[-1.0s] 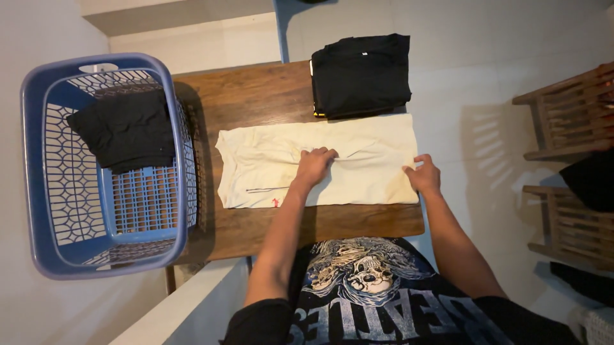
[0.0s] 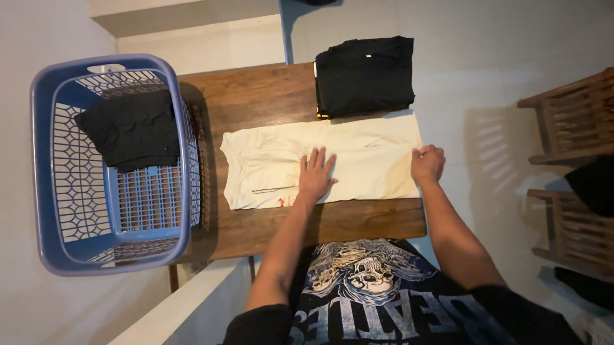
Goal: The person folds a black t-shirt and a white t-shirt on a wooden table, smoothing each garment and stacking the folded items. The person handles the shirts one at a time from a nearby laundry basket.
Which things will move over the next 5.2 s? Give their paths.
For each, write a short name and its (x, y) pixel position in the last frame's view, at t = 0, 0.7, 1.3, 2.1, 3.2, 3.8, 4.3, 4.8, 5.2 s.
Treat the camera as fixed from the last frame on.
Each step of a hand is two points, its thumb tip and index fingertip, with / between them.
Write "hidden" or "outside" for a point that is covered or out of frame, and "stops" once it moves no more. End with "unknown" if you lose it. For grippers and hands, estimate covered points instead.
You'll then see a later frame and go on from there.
white t-shirt: (322, 161) (323, 162) (332, 163) (301, 167) (294, 169) (292, 168) (288, 169) (292, 173) (288, 170)
left hand: (337, 181)/(335, 157) (309, 177)/(296, 151) (320, 187)/(298, 161) (286, 203)/(283, 180) (262, 176)/(259, 169) (295, 201)/(295, 188) (288, 215)/(286, 211) (296, 176)/(288, 153) (290, 163)/(280, 145)
right hand: (414, 150)/(421, 154) (407, 151)/(419, 151) (404, 135)/(412, 132) (318, 154)/(324, 147) (318, 173)/(324, 156) (322, 179)/(337, 168) (326, 177)/(336, 170) (325, 179)/(335, 169) (292, 176)/(297, 153)

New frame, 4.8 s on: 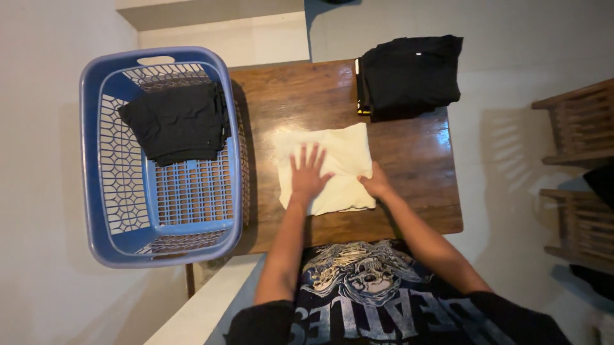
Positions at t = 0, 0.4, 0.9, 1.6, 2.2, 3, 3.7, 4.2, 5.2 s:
white t-shirt: (326, 170) (325, 166) (325, 169) (328, 171) (314, 167) (306, 173) (310, 174) (321, 159) (328, 177)
left hand: (334, 173)/(326, 150) (328, 159)/(317, 141) (334, 183)/(318, 159) (321, 188)/(311, 168) (316, 176)/(307, 159) (310, 178)/(304, 161) (307, 165)/(302, 158) (259, 147)/(283, 146) (307, 176)/(289, 167)
right hand: (357, 176)/(366, 166) (331, 172)/(335, 149) (336, 190)/(342, 163) (350, 167)/(359, 161) (310, 180)/(313, 154) (316, 180)/(312, 163) (316, 183)/(326, 164) (325, 176)/(312, 167) (354, 185)/(363, 173)

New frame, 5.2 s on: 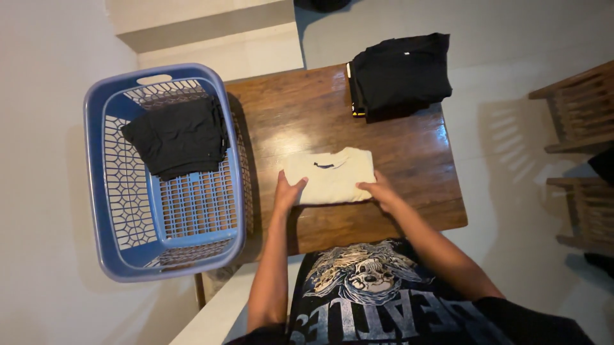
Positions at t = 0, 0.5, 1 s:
white t-shirt: (328, 179) (392, 88) (402, 72)
left hand: (307, 179)/(289, 171) (359, 109)/(341, 85) (379, 95)/(372, 71)
right hand: (354, 185)/(363, 172) (428, 93)/(447, 73) (442, 91)/(459, 65)

